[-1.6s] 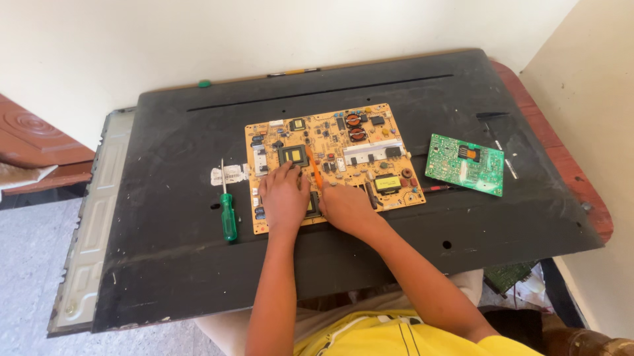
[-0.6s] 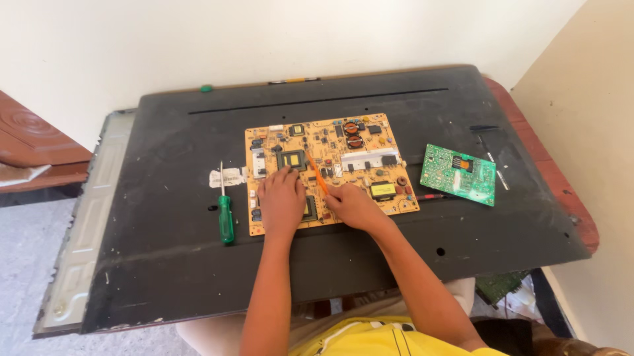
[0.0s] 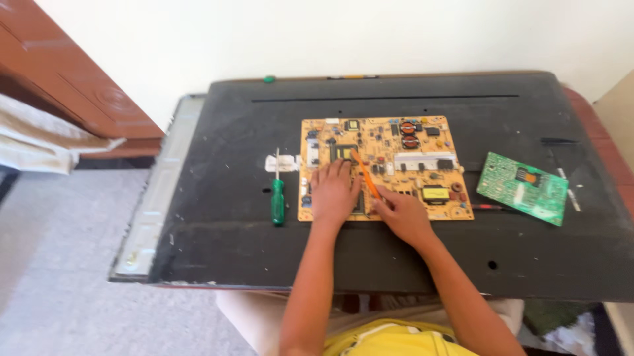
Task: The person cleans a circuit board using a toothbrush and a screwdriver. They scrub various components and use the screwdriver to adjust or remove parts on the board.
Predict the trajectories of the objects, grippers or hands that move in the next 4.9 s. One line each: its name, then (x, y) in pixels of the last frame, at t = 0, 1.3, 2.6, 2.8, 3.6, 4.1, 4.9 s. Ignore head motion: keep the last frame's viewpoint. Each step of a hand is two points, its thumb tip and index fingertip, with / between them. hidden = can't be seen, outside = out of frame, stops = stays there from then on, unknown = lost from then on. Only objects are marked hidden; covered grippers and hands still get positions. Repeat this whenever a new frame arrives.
orange toothbrush: (369, 179) (373, 169) (397, 191) (391, 188) (387, 188) (384, 192) (375, 192)
left hand: (352, 178)/(341, 162) (349, 182)/(338, 163) (352, 182)/(341, 164) (350, 182)/(339, 164) (365, 188)/(358, 167) (361, 188)/(358, 168) (357, 187)/(359, 167)
right hand: (372, 202)/(369, 187) (385, 195)/(373, 189) (406, 225)/(406, 201) (400, 214)/(400, 196) (401, 217)/(398, 201) (398, 219)/(393, 205) (383, 220)/(380, 208)

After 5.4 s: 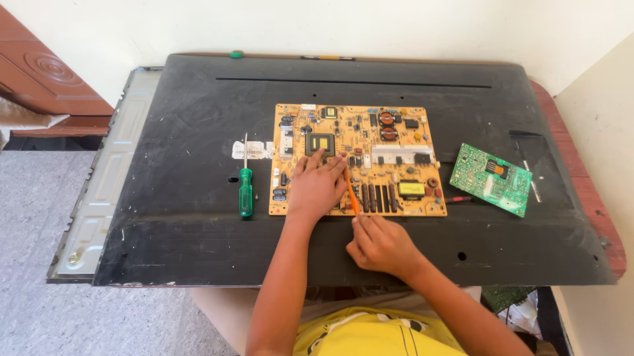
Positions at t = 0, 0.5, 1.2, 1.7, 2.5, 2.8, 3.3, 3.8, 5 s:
orange toothbrush: (352, 193) (352, 181) (355, 189) (357, 191) (358, 179) (357, 178) (357, 179) (371, 178) (401, 151)
left hand: (342, 177)/(344, 158) (340, 177)/(336, 152) (340, 176)/(328, 153) (341, 176)/(326, 153) (326, 161)/(327, 157) (328, 166)/(325, 157) (324, 163)/(325, 156) (337, 154)/(329, 154) (341, 163)/(349, 157)
right hand: (358, 235)/(358, 219) (357, 223)/(358, 205) (361, 219)/(359, 211) (361, 229)/(361, 215) (367, 208)/(364, 195) (366, 207)/(363, 195) (366, 208)/(364, 195) (384, 200)/(383, 185) (407, 182)/(408, 169)

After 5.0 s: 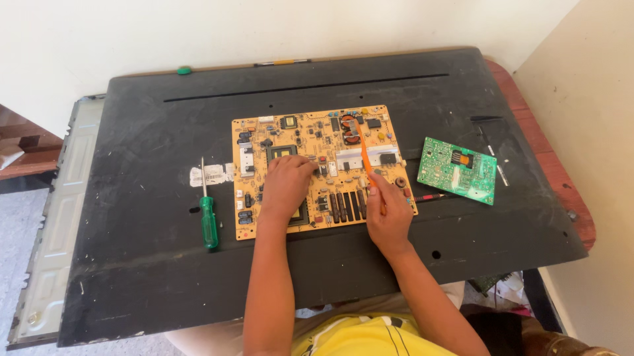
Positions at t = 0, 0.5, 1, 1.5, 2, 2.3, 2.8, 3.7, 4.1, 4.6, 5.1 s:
orange toothbrush: (366, 156) (357, 156) (350, 167) (334, 171) (340, 178) (336, 183) stops
green-handled screwdriver: (206, 205) (206, 205) (204, 199) (337, 220) (368, 204) (371, 182) (356, 169) (337, 145) (335, 143) stops
left hand: (308, 173)/(315, 166) (308, 175)/(319, 162) (227, 216)/(201, 199) (342, 229)/(331, 211) (323, 223)/(313, 201) stops
right hand: (375, 188)/(374, 174) (363, 191)/(361, 177) (356, 200)/(352, 183) (343, 219)/(336, 191) (356, 204)/(362, 186) (359, 187)/(367, 177) (340, 173)/(359, 148) (333, 150)/(344, 111) (331, 146)/(344, 112) (334, 144)/(348, 111) (336, 129)/(339, 104)

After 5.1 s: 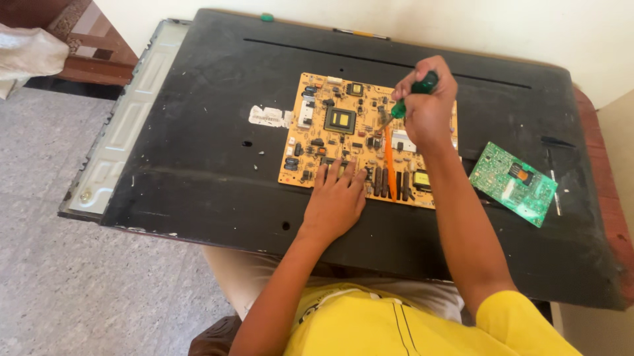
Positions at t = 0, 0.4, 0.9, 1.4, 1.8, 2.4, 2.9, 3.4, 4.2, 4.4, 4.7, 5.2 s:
green-handled screwdriver: (400, 109) (385, 110) (381, 101) (399, 104) (419, 112) (403, 105) (391, 105) (387, 102) (382, 100) (378, 107) (385, 101) (391, 102)
right hand: (407, 100)/(420, 74) (400, 90)/(399, 90) (382, 63)/(374, 73) (419, 90)/(416, 84) (449, 81)/(467, 64) (413, 90)/(434, 65) (398, 95)/(398, 72) (394, 61)/(393, 61) (370, 67)/(384, 75) (367, 91)/(376, 62) (389, 90)/(389, 66) (415, 94)/(408, 78)

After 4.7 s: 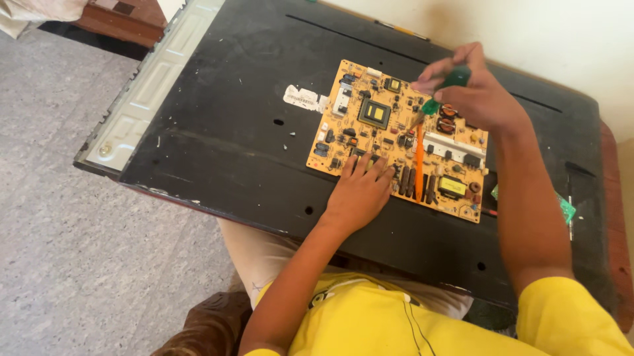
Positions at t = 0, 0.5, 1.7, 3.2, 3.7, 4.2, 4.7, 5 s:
green-handled screwdriver: (432, 105) (436, 107) (445, 108) (433, 120) (489, 134) (479, 182) (486, 180) (486, 181)
left hand: (388, 189)/(390, 168) (389, 189)/(389, 168) (390, 191)/(391, 169) (389, 189)/(390, 168) (407, 147)/(410, 143) (408, 134)/(406, 132) (414, 126)/(403, 123) (384, 126)/(378, 126)
right hand: (438, 94)/(444, 69) (463, 102)/(460, 85) (456, 92)/(474, 74) (462, 105)/(445, 104) (491, 146)/(507, 139) (472, 194)/(489, 187) (480, 195)/(496, 189) (478, 195)/(494, 189)

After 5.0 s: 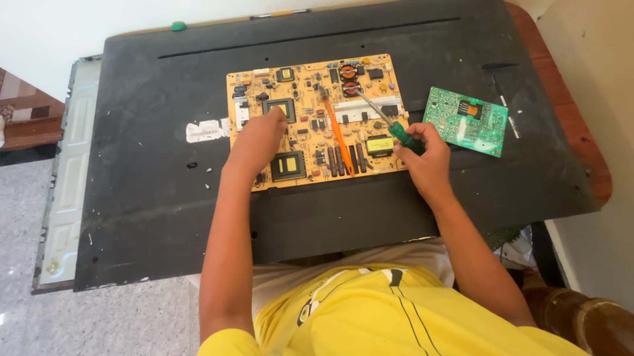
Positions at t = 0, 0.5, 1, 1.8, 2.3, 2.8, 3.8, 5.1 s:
green-handled screwdriver: (396, 129) (395, 126) (392, 125) (390, 125) (388, 126) (385, 128) (384, 132) (380, 133)
left hand: (280, 124)/(276, 126) (282, 127)/(279, 120) (290, 129)/(290, 124) (216, 132)/(214, 124) (221, 135)/(218, 121) (221, 135)/(213, 115) (211, 189)/(210, 177) (216, 165)/(212, 169)
right hand: (396, 145)/(407, 133) (398, 146)/(408, 134) (395, 145)/(403, 134) (395, 146)/(402, 133) (393, 147)/(400, 133) (392, 149)/(399, 135) (393, 152)/(400, 138) (387, 152)/(394, 136)

